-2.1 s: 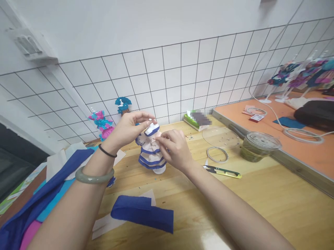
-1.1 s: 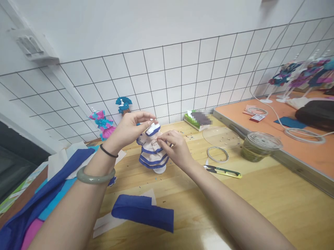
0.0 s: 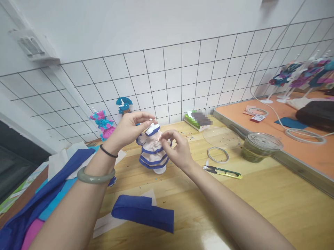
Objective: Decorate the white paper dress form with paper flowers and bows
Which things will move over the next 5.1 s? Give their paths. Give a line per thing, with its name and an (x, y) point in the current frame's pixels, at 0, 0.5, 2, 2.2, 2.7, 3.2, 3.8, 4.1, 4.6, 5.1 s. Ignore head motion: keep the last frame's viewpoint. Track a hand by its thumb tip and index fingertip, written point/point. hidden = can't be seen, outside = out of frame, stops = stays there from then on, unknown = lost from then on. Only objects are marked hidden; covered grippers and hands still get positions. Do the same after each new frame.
left hand: (154, 122)/(157, 119) (154, 124)/(156, 113) (152, 137)/(153, 115) stops
right hand: (164, 140)/(162, 139) (162, 140)/(159, 133) (161, 141)/(157, 132) (162, 138)/(159, 130) (160, 142)/(152, 139) (160, 142)/(152, 140) (162, 140)/(154, 137) (162, 142)/(153, 138) (163, 138)/(156, 136) (163, 143)/(154, 142)

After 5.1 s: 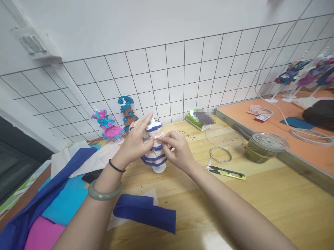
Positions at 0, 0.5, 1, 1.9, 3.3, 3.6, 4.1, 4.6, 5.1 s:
left hand: (153, 137)/(155, 113) (152, 136)/(154, 113) (151, 136)/(153, 113) (151, 136)/(154, 113) (147, 119)/(151, 117) (147, 119)/(150, 118) (146, 118)/(149, 118) (147, 117)/(147, 119) (148, 116)/(146, 119)
right hand: (165, 143)/(156, 141) (165, 143)/(156, 141) (165, 146)/(157, 144) (167, 140)/(158, 137) (174, 130)/(172, 126) (176, 129)/(173, 125) (170, 132)/(168, 128) (171, 131)/(170, 126) (175, 129)/(174, 124)

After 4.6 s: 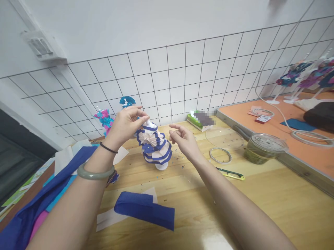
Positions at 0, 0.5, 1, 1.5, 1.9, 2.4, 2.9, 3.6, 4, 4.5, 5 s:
white and blue paper dress form: (154, 145) (155, 143) (155, 141) (146, 130) stops
dark blue crepe paper strip: (144, 209) (144, 209) (144, 209) (144, 209) (144, 209) (144, 209) (144, 209) (144, 210) (129, 207) (115, 194) (106, 196)
left hand: (147, 117)/(148, 119) (149, 116)/(147, 119) (149, 114)/(149, 113) (142, 106)/(144, 106) (142, 105)/(143, 105) (140, 105)/(142, 103) (136, 101)/(138, 100) (129, 204)/(134, 193) (111, 183)/(112, 179) (87, 177)/(89, 169) (72, 201)/(69, 199)
right hand: (171, 131)/(170, 126) (175, 128)/(174, 123) (176, 128)/(175, 122) (176, 127)/(175, 122) (176, 128)/(174, 123) (174, 129)/(173, 124) (173, 130)/(172, 126) (152, 148)/(152, 163) (137, 170)/(135, 175) (130, 215)/(125, 191) (149, 184)/(144, 177)

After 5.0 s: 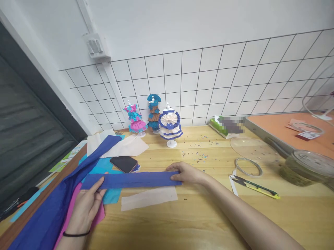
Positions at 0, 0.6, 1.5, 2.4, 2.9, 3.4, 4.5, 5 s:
dark blue crepe paper strip: (133, 181) (138, 183) (162, 181) (169, 177) (160, 176) (151, 189) (141, 193) (146, 189)
left hand: (106, 178)/(103, 176) (105, 183)/(103, 176) (152, 206)/(152, 189) (150, 165)/(160, 158) (125, 176)/(132, 170) (109, 195)/(122, 187) (160, 217)/(163, 194) (162, 209)/(164, 195)
right hand: (171, 179)/(166, 172) (178, 179)/(172, 170) (174, 184)/(175, 180) (170, 173)/(164, 159) (177, 173)/(171, 161) (177, 181)/(170, 171) (173, 179)/(166, 171) (233, 168)/(226, 165)

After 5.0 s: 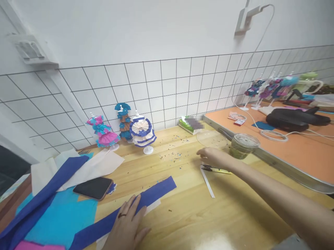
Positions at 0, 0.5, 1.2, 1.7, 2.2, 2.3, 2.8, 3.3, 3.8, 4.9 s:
yellow and black thread snips: (214, 169) (216, 172) (218, 174) (217, 174) (220, 172) (220, 172) (221, 175) (222, 176) (222, 176) (225, 174)
narrow white tape strip: (207, 182) (207, 182) (207, 182) (205, 184) (215, 179) (210, 184) (213, 183) (213, 183) (212, 184) (208, 170)
left hand: (146, 226)/(146, 208) (153, 217)/(153, 203) (167, 194)/(166, 195) (203, 172)/(209, 173) (206, 176)/(206, 173) (208, 178)/(207, 171) (207, 168)/(207, 175) (210, 172)/(209, 176) (209, 173)/(210, 175) (202, 163)/(203, 165)

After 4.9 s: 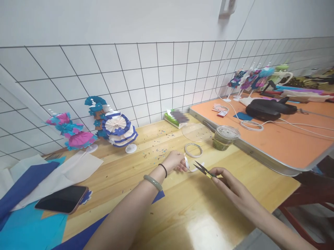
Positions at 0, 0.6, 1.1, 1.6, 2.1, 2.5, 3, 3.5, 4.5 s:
yellow and black thread snips: (206, 172) (191, 159) (187, 158) (163, 154) (157, 155) (148, 170) (148, 163) (146, 163) (167, 144)
narrow white tape strip: (189, 169) (181, 177) (169, 181) (138, 186) (141, 182) (141, 182) (140, 185) (142, 186) (144, 186)
coil of silver wire: (193, 150) (185, 153) (178, 151) (148, 153) (132, 167) stops
left hand: (186, 159)/(186, 162) (177, 163)/(176, 166) (162, 161)/(163, 169) (131, 182)/(134, 180) (132, 183)/(134, 183) (136, 181)/(141, 181) (134, 180)/(137, 180) (137, 180)/(140, 179) (137, 179)/(138, 173)
right hand: (214, 180)/(209, 175) (189, 160)/(188, 160) (183, 161)/(183, 161) (161, 158)/(159, 159) (153, 159)/(149, 156) (138, 176)/(137, 177) (140, 170)/(142, 174) (139, 171)/(142, 175) (162, 149)/(165, 151)

